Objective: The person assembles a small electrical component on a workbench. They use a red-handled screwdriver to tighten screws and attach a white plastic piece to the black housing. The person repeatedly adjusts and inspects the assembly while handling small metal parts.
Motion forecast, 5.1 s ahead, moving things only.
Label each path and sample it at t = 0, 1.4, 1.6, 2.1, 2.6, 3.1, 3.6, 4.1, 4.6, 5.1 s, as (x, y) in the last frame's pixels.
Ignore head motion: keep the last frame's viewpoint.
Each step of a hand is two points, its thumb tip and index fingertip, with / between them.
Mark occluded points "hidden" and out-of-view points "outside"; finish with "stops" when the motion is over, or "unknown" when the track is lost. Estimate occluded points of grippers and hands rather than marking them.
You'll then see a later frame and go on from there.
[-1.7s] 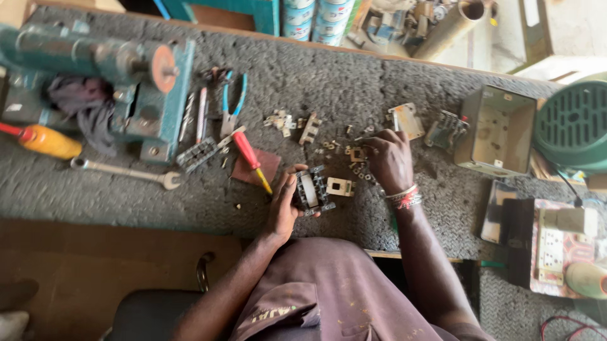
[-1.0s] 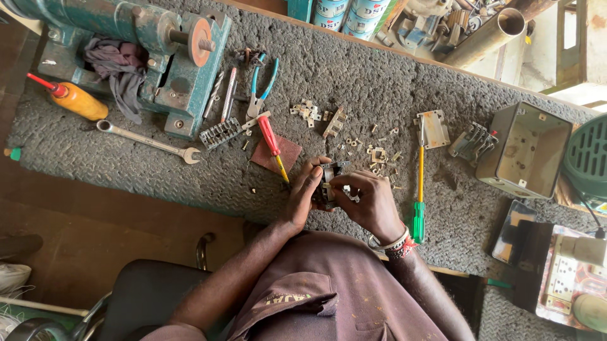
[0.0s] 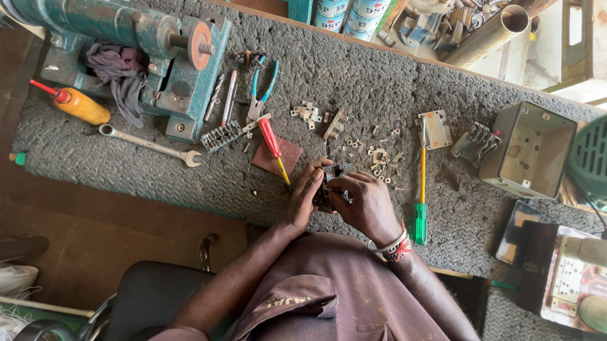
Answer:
right hand: (331, 195)/(331, 185) (410, 159)/(407, 155) (398, 159)/(400, 151) (378, 172)/(376, 168) (347, 192)/(344, 185) stops

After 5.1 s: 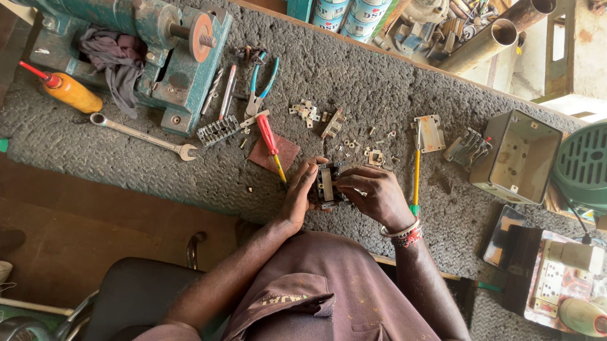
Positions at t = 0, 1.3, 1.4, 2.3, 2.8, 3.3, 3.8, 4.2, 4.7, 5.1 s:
white plastic coil piece: hidden (373, 182) (361, 185) (376, 184) (375, 183) (378, 181) (378, 181) (390, 178) (405, 164) (380, 169)
right hand: (340, 192)/(338, 184) (371, 192)/(374, 171) (362, 195)/(363, 172) (382, 198)/(387, 168) (388, 189)/(377, 166) (384, 196)/(385, 162) (388, 185)/(384, 158) (412, 192)/(402, 170) (432, 166)/(400, 155) (380, 187)/(377, 158)

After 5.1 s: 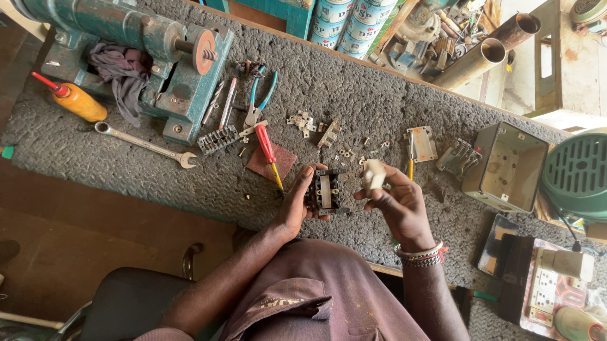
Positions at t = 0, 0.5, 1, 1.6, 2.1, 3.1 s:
black contactor housing: (325, 192) (338, 186) (348, 187) stops
white plastic coil piece: (374, 177) (365, 178) (368, 182) (365, 183) (363, 185) (355, 190)
left hand: (307, 171)/(323, 167) (321, 162)/(337, 161) (330, 163)/(341, 160) (335, 163)/(346, 163) (338, 162)/(346, 160) (343, 168)/(347, 164)
right hand: (374, 194)/(371, 166) (370, 197)/(367, 168) (373, 200)/(371, 172) (370, 201)/(370, 172) (367, 201)/(367, 171) (358, 204)/(354, 177)

